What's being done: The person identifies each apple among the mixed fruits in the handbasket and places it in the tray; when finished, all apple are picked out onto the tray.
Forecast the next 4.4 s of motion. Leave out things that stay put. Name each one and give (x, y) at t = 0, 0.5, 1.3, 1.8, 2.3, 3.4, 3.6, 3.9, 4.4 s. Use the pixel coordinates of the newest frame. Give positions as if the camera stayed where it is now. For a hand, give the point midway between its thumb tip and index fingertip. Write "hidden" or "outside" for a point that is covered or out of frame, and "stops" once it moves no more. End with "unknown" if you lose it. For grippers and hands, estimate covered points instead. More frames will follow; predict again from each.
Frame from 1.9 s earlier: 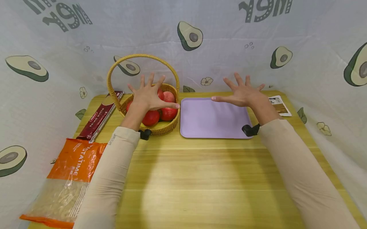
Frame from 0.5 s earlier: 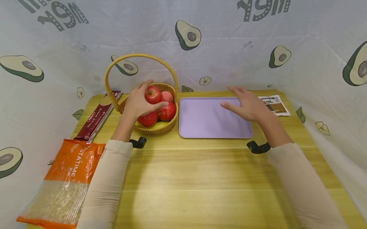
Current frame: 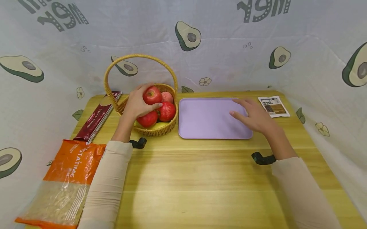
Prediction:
red apple: (152, 96) (151, 95) (153, 93) (156, 96) (172, 99) (198, 101) (198, 103) stops
left hand: (163, 93) (162, 93) (161, 91) (165, 93) (179, 94) (206, 97) (205, 99) (207, 100) (209, 101)
right hand: (239, 106) (248, 117) (251, 121) stops

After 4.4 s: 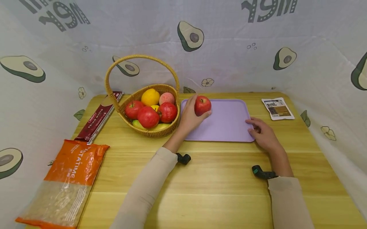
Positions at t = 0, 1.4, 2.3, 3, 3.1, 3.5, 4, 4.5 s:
red apple: (148, 117) (148, 117) (149, 115) (150, 116) (150, 116) (148, 115) (158, 113) (177, 110)
left hand: (211, 102) (170, 110) (163, 112) (162, 116) (161, 116) (159, 114) (169, 111) (187, 110)

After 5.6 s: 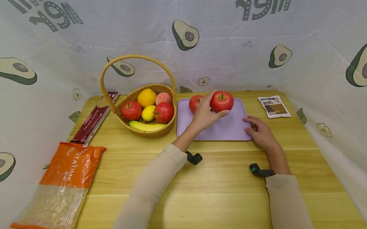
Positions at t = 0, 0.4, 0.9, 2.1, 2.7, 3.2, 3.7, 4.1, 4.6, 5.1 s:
left hand: (229, 100) (231, 102) (231, 101) (200, 112) (177, 109) (172, 109) (170, 109) stops

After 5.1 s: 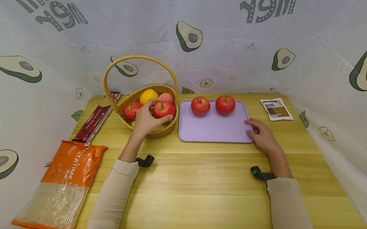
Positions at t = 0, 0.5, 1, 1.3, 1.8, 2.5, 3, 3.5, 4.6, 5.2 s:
red apple: (164, 111) (164, 109) (177, 108) (185, 110) (199, 117) (201, 122) stops
left hand: (172, 108) (173, 105) (186, 104) (195, 107) (208, 114) (209, 120) (209, 121) (193, 115) (147, 105) (144, 107)

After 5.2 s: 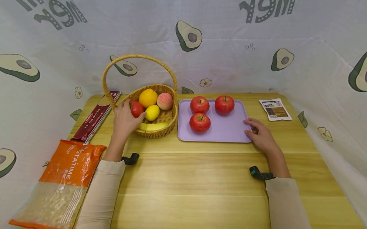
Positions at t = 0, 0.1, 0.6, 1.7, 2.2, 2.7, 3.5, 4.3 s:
red apple: (135, 109) (135, 109) (136, 110) (137, 109) (143, 106) (161, 108) (209, 111) (232, 121)
left hand: (143, 107) (143, 107) (142, 109) (144, 106) (152, 103) (169, 106) (219, 109) (241, 119)

